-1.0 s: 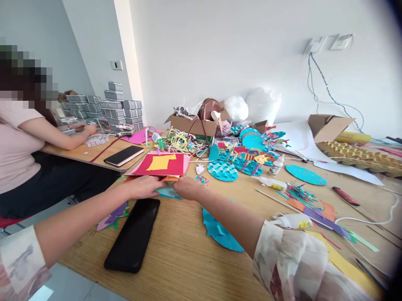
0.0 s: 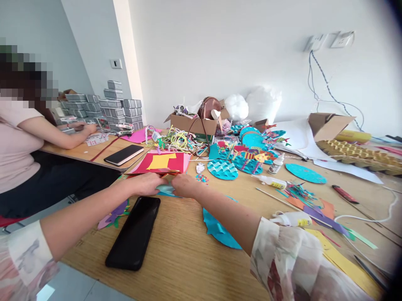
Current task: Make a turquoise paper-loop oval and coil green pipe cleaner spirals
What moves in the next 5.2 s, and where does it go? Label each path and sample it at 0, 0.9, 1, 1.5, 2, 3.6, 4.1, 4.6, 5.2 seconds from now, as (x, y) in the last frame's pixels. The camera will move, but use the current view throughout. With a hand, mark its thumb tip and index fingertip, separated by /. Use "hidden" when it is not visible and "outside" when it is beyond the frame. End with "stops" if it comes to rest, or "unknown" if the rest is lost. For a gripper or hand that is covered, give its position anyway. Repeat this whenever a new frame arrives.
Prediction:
stack of colored paper sheets: (160, 164) (162, 162) (162, 162) (160, 163) (164, 154) (159, 160) stops
left hand: (156, 189)/(166, 187) (158, 174)/(168, 164) (159, 173)/(170, 164) (161, 183)/(165, 178) (155, 165)/(165, 166) (158, 178)/(158, 180) (152, 175)/(157, 175) (155, 175)/(153, 180) (145, 176)/(144, 180)
right hand: (175, 191)/(174, 189) (188, 193)/(181, 195) (188, 194)/(179, 195) (177, 187)/(174, 180) (182, 196)/(177, 190) (175, 174)/(174, 169) (176, 167)/(172, 167) (172, 171)/(172, 171) (175, 165)/(177, 167)

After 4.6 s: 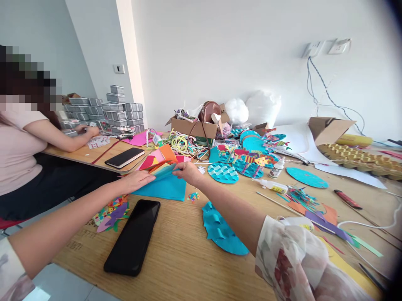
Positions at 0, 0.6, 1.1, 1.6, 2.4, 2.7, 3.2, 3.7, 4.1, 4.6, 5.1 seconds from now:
stack of colored paper sheets: (160, 162) (159, 162) (159, 163) (159, 163) (151, 162) (147, 161) (156, 168) stops
turquoise paper strip: (214, 155) (214, 155) (214, 155) (214, 155) (214, 155) (214, 155) (213, 152) (212, 149) (211, 147) (227, 165) (253, 199)
left hand: (155, 177)/(154, 183) (145, 179)/(144, 182) (147, 178)/(148, 179) (150, 179)/(149, 182) (164, 196)/(167, 193) (158, 195)/(164, 190) (162, 195)/(163, 199) (165, 209)/(163, 212) (176, 203)/(193, 198) (176, 196)/(189, 196) (158, 208)/(174, 204)
right hand: (173, 174)/(172, 174) (176, 168)/(177, 170) (177, 170)/(175, 168) (165, 178)/(164, 178) (161, 168)/(162, 164) (160, 165)/(161, 164) (198, 159)/(199, 158) unknown

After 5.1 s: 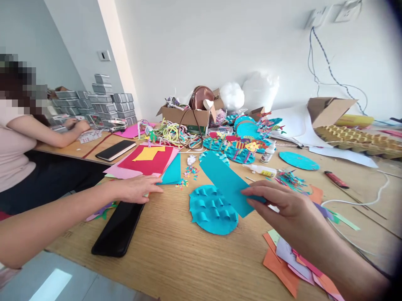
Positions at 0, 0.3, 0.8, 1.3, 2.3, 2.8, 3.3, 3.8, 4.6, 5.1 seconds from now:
turquoise paper strip: (227, 181) (227, 199) (234, 205) (228, 203) (237, 194) (240, 195) (216, 202) (194, 182) (206, 188) (206, 190)
red-handled scissors: hidden (401, 289) (401, 289) (401, 289) outside (304, 245) (243, 239) (232, 261) (235, 268) (233, 267)
left hand: (146, 197)/(163, 193) (148, 189)/(159, 191) (197, 194)/(200, 176) (226, 204)/(212, 207) (230, 195)/(216, 196) (224, 193)/(215, 184) (214, 226)/(209, 208) (206, 208)/(202, 205) (217, 212)/(213, 205) (218, 213)/(215, 209)
right hand: (250, 198)/(239, 196) (253, 218)/(240, 217) (256, 226)/(244, 217) (293, 258)/(277, 251) outside (264, 246)/(262, 237) (218, 239)/(230, 238) (219, 255)/(230, 268) (223, 253)/(233, 277) (220, 250)/(230, 274)

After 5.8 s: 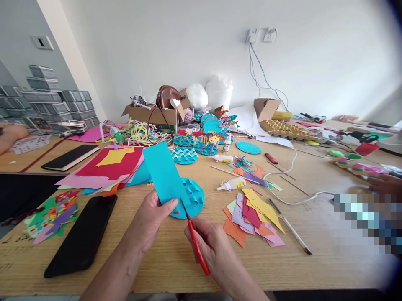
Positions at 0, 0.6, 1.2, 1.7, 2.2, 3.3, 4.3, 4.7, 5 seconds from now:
turquoise paper strip: (165, 176) (165, 178) (170, 185) (171, 184) (170, 185) (178, 191) (178, 195) stops
left hand: (182, 198)/(180, 195) (176, 194)/(176, 200) (181, 198)/(179, 210) (181, 197)/(180, 208) (181, 199)/(177, 209) (188, 205)/(182, 215) (183, 198)/(177, 211) (185, 200)/(177, 212) (186, 202)/(178, 214)
right hand: (186, 227)/(196, 245) (187, 228)/(195, 246) (187, 227)/(185, 243) (185, 228)/(184, 242) (186, 229)/(187, 247) (188, 228)/(188, 246) stops

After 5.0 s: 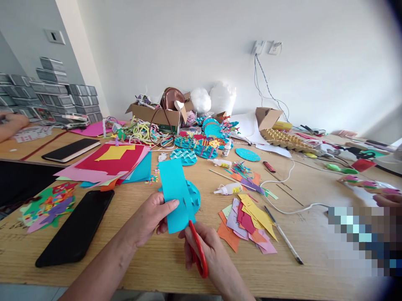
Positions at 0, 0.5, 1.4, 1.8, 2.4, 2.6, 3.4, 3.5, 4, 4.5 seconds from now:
turquoise paper strip: (175, 195) (175, 198) (170, 191) (167, 193) (168, 194) (168, 196) (169, 199) stops
red-handled scissors: (195, 236) (193, 236) (202, 245) (190, 235) (188, 229) (189, 230) stops
left hand: (183, 201)/(174, 213) (182, 202)/(174, 213) (174, 194)/(174, 198) (174, 193)/(174, 197) (175, 194)/(171, 201) (176, 195)/(168, 204) (177, 198)/(174, 206) (178, 198)/(174, 206) (181, 198)/(180, 204) (180, 198)/(179, 203)
right hand: (184, 224)/(180, 243) (183, 226)/(178, 246) (194, 238)/(190, 258) (181, 226)/(179, 248) (179, 221)/(175, 241) (179, 222)/(174, 240) (179, 222)/(175, 246) (179, 221)/(177, 246) (179, 222)/(172, 246) (178, 220)/(169, 242)

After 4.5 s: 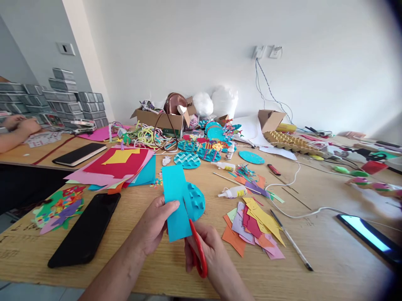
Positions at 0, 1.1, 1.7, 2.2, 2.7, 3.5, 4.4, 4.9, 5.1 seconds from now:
turquoise paper strip: (177, 202) (181, 210) (182, 210) (181, 213) (184, 217) (186, 221) (188, 226) stops
right hand: (184, 223)/(175, 244) (190, 219)/(176, 246) (190, 224)/(176, 243) (188, 223)/(175, 241) (190, 222)/(176, 240) (196, 223)/(175, 237) (194, 223)/(179, 233) (193, 225)/(179, 238) (193, 227)/(177, 238)

